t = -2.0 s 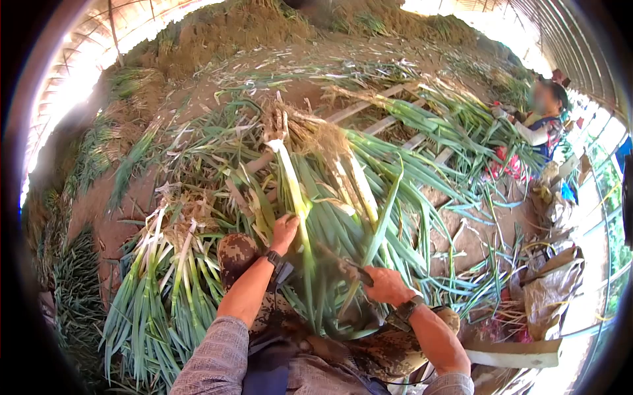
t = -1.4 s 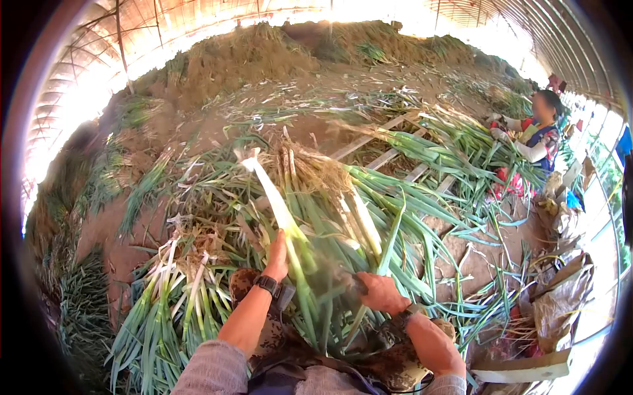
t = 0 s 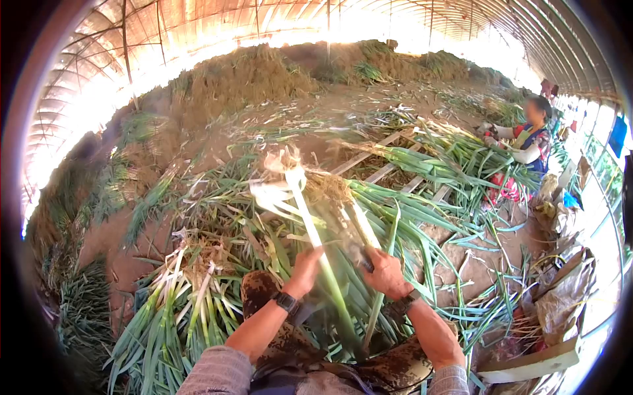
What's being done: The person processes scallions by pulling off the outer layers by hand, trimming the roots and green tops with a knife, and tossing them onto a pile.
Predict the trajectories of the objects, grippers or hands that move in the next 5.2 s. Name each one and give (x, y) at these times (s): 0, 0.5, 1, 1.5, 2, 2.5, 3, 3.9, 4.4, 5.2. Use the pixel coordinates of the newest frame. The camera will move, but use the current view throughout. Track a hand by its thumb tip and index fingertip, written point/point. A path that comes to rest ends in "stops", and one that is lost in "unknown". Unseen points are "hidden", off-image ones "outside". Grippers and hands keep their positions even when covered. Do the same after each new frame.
dark-handled trimming tool: (358, 253) (362, 258) (369, 261) (400, 268) (420, 277) (434, 277) (421, 300) (397, 286) (389, 283) (382, 275)
scallion: (322, 257) (332, 268) (323, 274) (266, 242) (105, 234) hidden hidden hidden hidden hidden
scallion: hidden hidden hidden hidden hidden hidden (382, 276) (350, 261) (340, 242) (350, 259)
left hand: (320, 244)/(324, 246) (321, 249)/(342, 267) (307, 248)/(333, 266) (211, 175)/(237, 186) (103, 142)/(103, 150) (351, 265)/(350, 271) (383, 271)/(376, 272) (352, 243)/(353, 241) (323, 222)/(333, 225) (344, 246)/(341, 248)
right hand: (363, 262)/(364, 249) (372, 268)/(374, 252) (376, 268)/(376, 253) (406, 280)/(409, 274) (420, 287)/(422, 279) (437, 288)/(438, 281) (426, 310)/(428, 301) (408, 297)/(405, 288) (399, 290)/(399, 282) (391, 283)/(389, 273)

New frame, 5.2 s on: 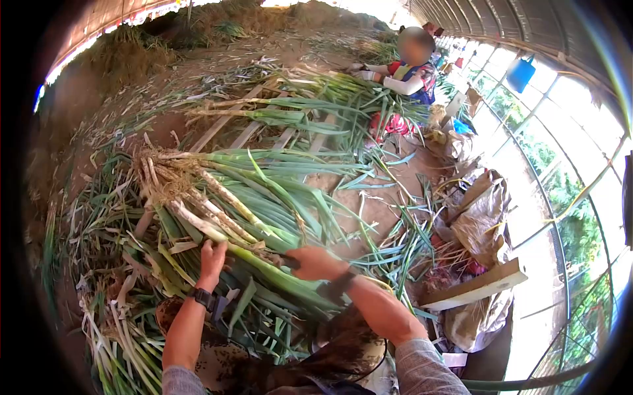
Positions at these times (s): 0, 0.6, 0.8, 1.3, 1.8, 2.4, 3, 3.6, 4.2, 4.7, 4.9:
dark-handled trimming tool: (280, 260) (286, 254) (279, 250) (254, 240) (271, 249) (278, 254) (252, 246) (289, 251) (256, 242) (270, 241) (295, 253)
scallion: (237, 251) (245, 239) (245, 237) (247, 244) (213, 232) (225, 236) (239, 257) (196, 257) hidden (97, 335) (97, 335)
left hand: (225, 238)/(224, 240) (215, 218)/(219, 217) (220, 220)/(227, 220) (226, 227)/(232, 229) (183, 217)/(189, 216) (190, 215)/(195, 213) (209, 246)/(217, 238) (173, 242)/(181, 244) unknown
right hand: (293, 266)/(287, 254) (293, 262)/(288, 249) (283, 256)/(279, 243) (262, 249)/(259, 234) (279, 259)/(274, 243) (287, 262)/(281, 249) (258, 253)/(252, 234) (301, 262)/(300, 250) (268, 249)/(267, 240) (286, 255)/(284, 244) (315, 264)/(312, 255)

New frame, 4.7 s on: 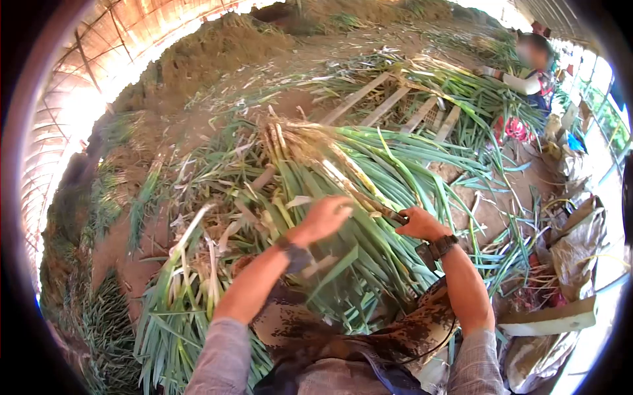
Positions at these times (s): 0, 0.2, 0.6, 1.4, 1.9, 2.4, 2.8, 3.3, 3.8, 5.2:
dark-handled trimming tool: (388, 212) (408, 229) (413, 235) (377, 206) (413, 230) (408, 225) (401, 211) (387, 198) (377, 193) (412, 233)
small bunch of scallions: hidden (361, 209) (363, 214) (365, 213) (367, 210) (366, 206) (363, 199) (363, 199) (362, 201) (338, 200)
left hand: (349, 207)/(351, 198) (378, 234)/(377, 232) (369, 220)/(362, 218) (368, 215)/(367, 212) (363, 209)/(364, 206) (360, 197)/(361, 192) (354, 183)/(353, 185) (360, 178)/(358, 176) (356, 182)/(354, 178) (304, 168)/(308, 164)
right hand: (399, 228)/(400, 218) (423, 243)/(422, 235) (426, 247)/(426, 239) (387, 217)/(388, 210) (423, 239)/(423, 230) (417, 233)/(416, 226) (405, 221)/(406, 210) (392, 206)/(392, 197) (381, 201)/(382, 192) (421, 243)/(419, 230)

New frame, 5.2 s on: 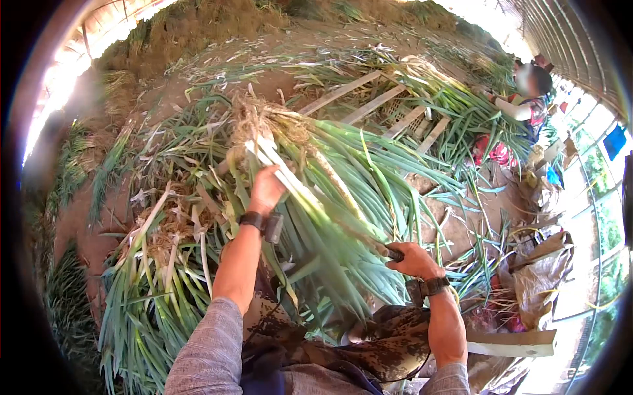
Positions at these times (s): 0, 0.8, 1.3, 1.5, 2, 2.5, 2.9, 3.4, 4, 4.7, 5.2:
dark-handled trimming tool: (382, 249) (351, 215) (356, 220) (356, 236) (385, 228) (369, 249) (388, 229) (354, 218) (358, 217) (388, 234) (374, 232)
small bunch of scallions: (309, 203) (313, 204) (298, 209) (300, 220) (309, 227) (313, 232) (319, 235) (153, 138) (97, 264) hidden hidden
scallion: hidden hidden hidden hidden hidden (347, 209) (347, 209) (347, 209) (347, 209) (353, 223) (290, 200)
left hand: (276, 162)/(281, 158) (287, 165)/(299, 162) (271, 162)/(293, 166) (252, 160)/(289, 165) (274, 171)/(277, 172) (262, 163)/(267, 163) (256, 151)/(260, 154) unknown
right hand: (390, 261)/(389, 246) (352, 223)/(353, 208) (359, 228)/(359, 212) (360, 246)/(358, 227) (384, 240)/(390, 223) (378, 266)/(377, 248) (391, 240)/(395, 238) (358, 226)/(363, 220) (357, 226)/(367, 221) (385, 237)/(391, 228) (371, 239)/(375, 228)

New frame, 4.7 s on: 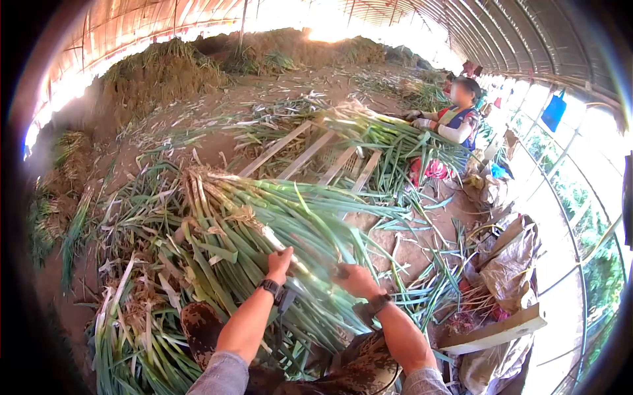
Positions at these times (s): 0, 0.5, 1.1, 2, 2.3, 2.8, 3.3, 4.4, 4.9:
dark-handled trimming tool: (334, 272) (320, 273) (299, 277) (312, 286) (309, 284) (314, 281) (308, 287) (291, 277) (281, 280)
scallion: (302, 269) (241, 258) (250, 261) (253, 264) (252, 262) (270, 270) (259, 268) (271, 271) (265, 268)
left hand: (290, 245)/(290, 251) (206, 218)/(213, 215) (222, 230)/(227, 231) (219, 230)/(225, 230) (220, 228)/(230, 224) (246, 245)/(253, 248) (235, 233)/(239, 244) (225, 236)/(223, 228) (240, 240)/(236, 240)
right hand: (331, 275)/(337, 266) (318, 279)/(320, 269) (304, 287)/(308, 276) (317, 290)/(323, 284) (313, 294)/(316, 286) (317, 287)/(324, 282) (315, 294)/(320, 288) (298, 285)/(305, 280) (283, 283)/(289, 274)

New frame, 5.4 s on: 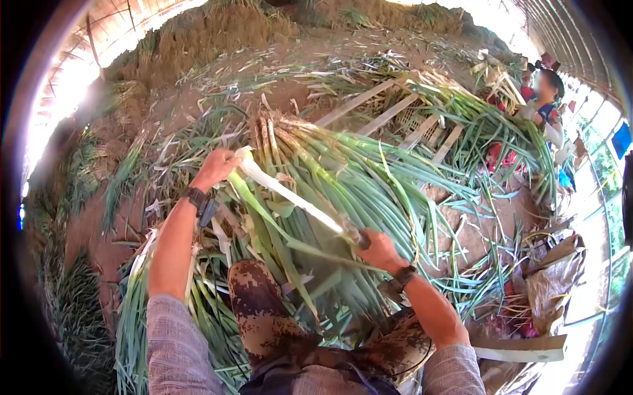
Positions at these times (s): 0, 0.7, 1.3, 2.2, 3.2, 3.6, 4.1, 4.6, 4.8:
dark-handled trimming tool: (353, 234) (342, 232) (378, 256) (393, 272) (357, 227) (342, 227) (315, 153) (303, 168) (315, 174)
scallion: (321, 217) (327, 225) (327, 228) (332, 239) (342, 238) (330, 226) (348, 240) (355, 252) (353, 255)
left hand: (240, 156)/(232, 162) (318, 194)/(317, 202) (279, 175)/(283, 177) (277, 174)/(280, 178) (324, 206)/(330, 206) (315, 200)/(317, 201) (340, 204)/(338, 217) (359, 214)/(352, 222) (359, 215)/(357, 216)
right hand: (357, 246)/(359, 232) (341, 244)/(346, 228) (381, 262)/(388, 254) (402, 277)/(405, 272) (353, 236)/(361, 230) (343, 238)/(351, 232) (319, 171)/(333, 157) (319, 179)/(321, 164) (325, 185)/(328, 170)

